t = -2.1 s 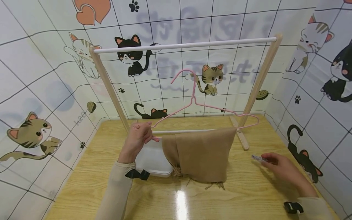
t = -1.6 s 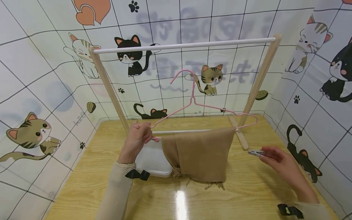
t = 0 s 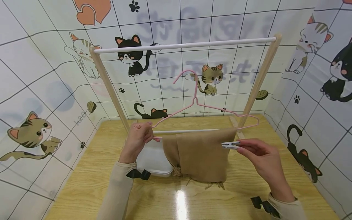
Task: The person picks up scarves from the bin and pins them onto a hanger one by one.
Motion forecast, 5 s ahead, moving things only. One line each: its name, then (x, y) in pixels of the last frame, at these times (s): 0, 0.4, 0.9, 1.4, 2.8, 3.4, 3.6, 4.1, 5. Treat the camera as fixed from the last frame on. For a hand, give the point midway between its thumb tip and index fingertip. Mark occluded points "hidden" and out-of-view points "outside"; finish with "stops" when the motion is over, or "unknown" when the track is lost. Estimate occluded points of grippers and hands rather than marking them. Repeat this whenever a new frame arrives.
pink wire hanger: (195, 103) (196, 103) (197, 104) (197, 105) (199, 108) (198, 108) (199, 108) (199, 109) (197, 107)
tan fringed scarf: (199, 155) (198, 156) (198, 157) (196, 158) (193, 161) stops
gray clothespin: (230, 145) (213, 141) (196, 138) (183, 134) (172, 138) (170, 139) (170, 139) (170, 140) (169, 136)
right hand: (242, 146) (224, 141) (206, 139) (192, 134) (177, 136) (172, 135) (171, 135) (170, 132) (174, 131)

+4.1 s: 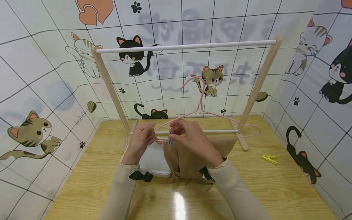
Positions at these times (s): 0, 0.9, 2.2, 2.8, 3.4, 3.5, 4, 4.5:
tan fringed scarf: (193, 162) (194, 160) (198, 157) stops
right hand: (171, 133) (175, 131) (219, 140) (245, 139) (267, 144) (267, 145) (268, 150) (272, 157)

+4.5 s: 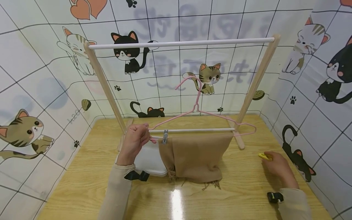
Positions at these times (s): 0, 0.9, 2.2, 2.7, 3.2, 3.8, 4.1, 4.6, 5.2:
yellow clothespin: (265, 156) (267, 158) (261, 148) (252, 146) (246, 142) (237, 142) (234, 142) stops
right hand: (268, 156) (273, 158) (267, 147) (259, 148) (256, 143) (246, 140) (242, 142) (237, 141) (250, 133)

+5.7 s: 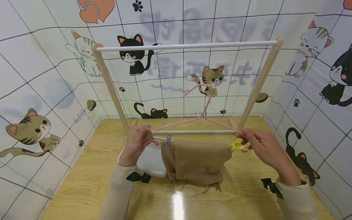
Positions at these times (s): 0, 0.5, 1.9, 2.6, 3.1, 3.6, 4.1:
pink wire hanger: (203, 117) (204, 117) (221, 74) (203, 65) (193, 69) (189, 70) (189, 72)
tan fringed scarf: (196, 162) (197, 163) (213, 132) (199, 120) (187, 122) (181, 122) (182, 121)
gray clothespin: (168, 140) (169, 140) (185, 100) (173, 90) (163, 91) stops
yellow clothespin: (237, 145) (239, 149) (254, 113) (235, 100) (220, 102) (215, 104) (214, 105)
left hand: (148, 133) (150, 131) (113, 104) (117, 105) stops
right hand: (242, 134) (244, 143) (264, 108) (243, 96) (229, 99) (223, 100) (222, 101)

